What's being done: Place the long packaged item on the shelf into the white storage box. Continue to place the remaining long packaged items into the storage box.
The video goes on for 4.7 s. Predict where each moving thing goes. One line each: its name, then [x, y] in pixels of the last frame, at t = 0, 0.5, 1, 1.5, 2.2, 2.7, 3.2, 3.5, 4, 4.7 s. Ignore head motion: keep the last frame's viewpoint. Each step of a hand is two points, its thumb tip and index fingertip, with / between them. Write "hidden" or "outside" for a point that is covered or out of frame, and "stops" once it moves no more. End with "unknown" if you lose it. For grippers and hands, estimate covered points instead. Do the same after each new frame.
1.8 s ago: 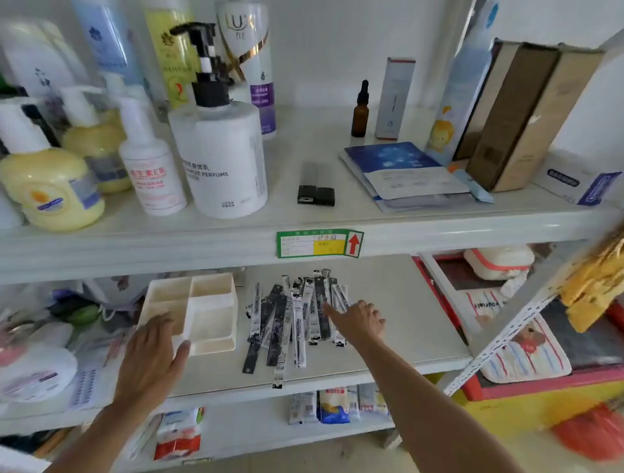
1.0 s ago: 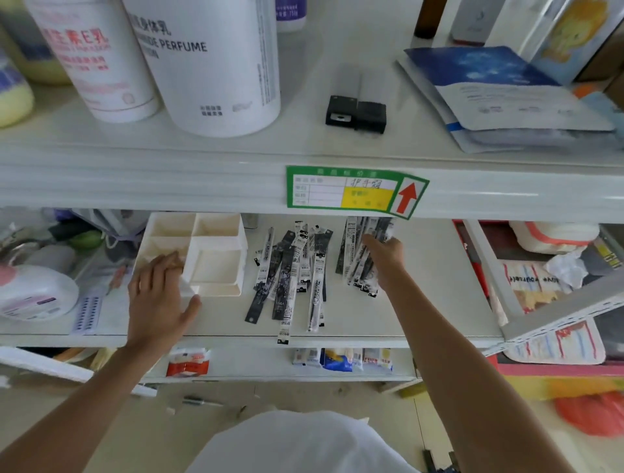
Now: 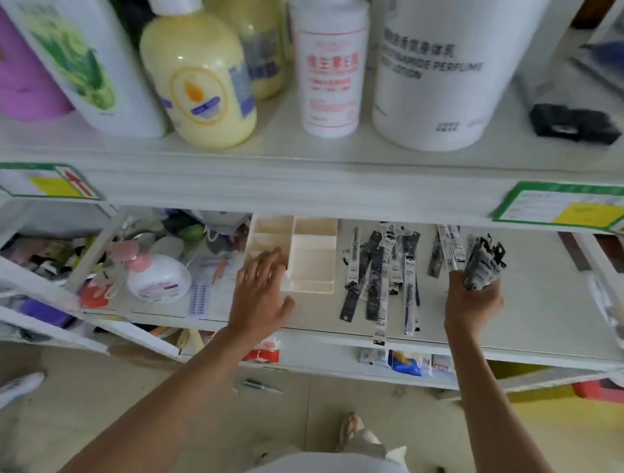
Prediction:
bunch of long black-and-white packets: [483, 263] [295, 205] [295, 198] [261, 214] [267, 218] stops
bunch of long black-and-white packets: [409, 278] [409, 278] [409, 278] [409, 278] [409, 278] [409, 278] [411, 267] [401, 262] [452, 252] [437, 236]
left hand: [290, 299]/[281, 271] [278, 304]/[279, 254] [286, 306]/[279, 253] [285, 305]/[275, 253] [281, 318]/[278, 267] [270, 323]/[278, 267] [289, 310]/[277, 270] [293, 307]/[277, 270] [295, 303]/[278, 271] [295, 300]/[282, 270]
right hand: [458, 275]/[469, 266] [306, 219]/[308, 216] [271, 220]/[269, 204] [252, 199]/[265, 197] [420, 305]/[438, 316] [448, 245]/[457, 245] [421, 252]/[429, 241] [378, 261]/[412, 246] [441, 240]/[444, 236] [417, 234]/[428, 235]

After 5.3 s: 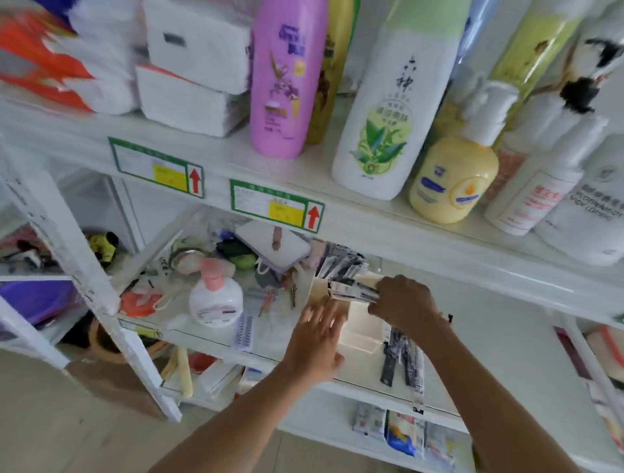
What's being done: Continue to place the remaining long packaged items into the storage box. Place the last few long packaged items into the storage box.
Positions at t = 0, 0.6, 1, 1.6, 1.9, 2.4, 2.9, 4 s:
bunch of long black-and-white packets: [363, 292] [354, 265] [348, 262] [337, 283] [354, 285] stops
bunch of long dark and white packets: [403, 358] [403, 358] [403, 358] [403, 358] [403, 358] [412, 329] [388, 331] [562, 312]
left hand: [339, 352]/[339, 311] [329, 361]/[337, 311] [327, 357]/[336, 308] [329, 357]/[338, 306] [328, 356]/[335, 317] [332, 359]/[327, 327] [329, 361]/[318, 330] [334, 350]/[323, 320]
right hand: [374, 304]/[382, 293] [344, 283]/[344, 285] [339, 281]/[338, 266] [348, 266]/[347, 263] [432, 327]/[441, 327] [430, 339]/[431, 337] [391, 311]/[398, 296] [560, 298]/[555, 310]

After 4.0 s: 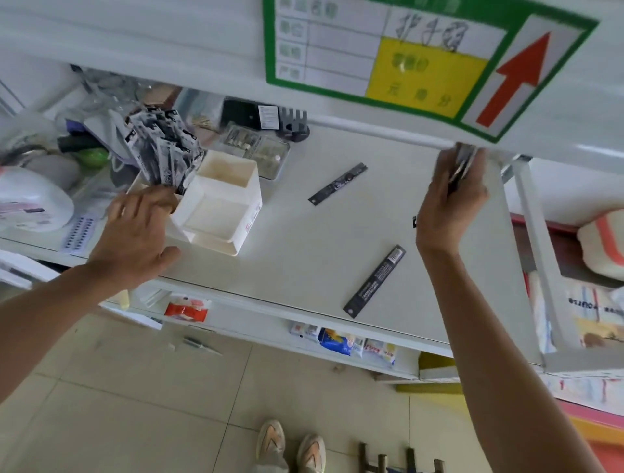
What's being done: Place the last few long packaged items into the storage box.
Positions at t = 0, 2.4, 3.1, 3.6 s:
bunch of long dark and white packets: [458, 171] [297, 178] [64, 133] [95, 143]
left hand: [172, 248]/[166, 216] [188, 243]/[177, 216] [135, 267]/[149, 223] [130, 263]/[143, 208]
right hand: [458, 149]/[448, 170] [303, 191]/[306, 183] [108, 113]/[107, 106] [108, 147]/[129, 114]

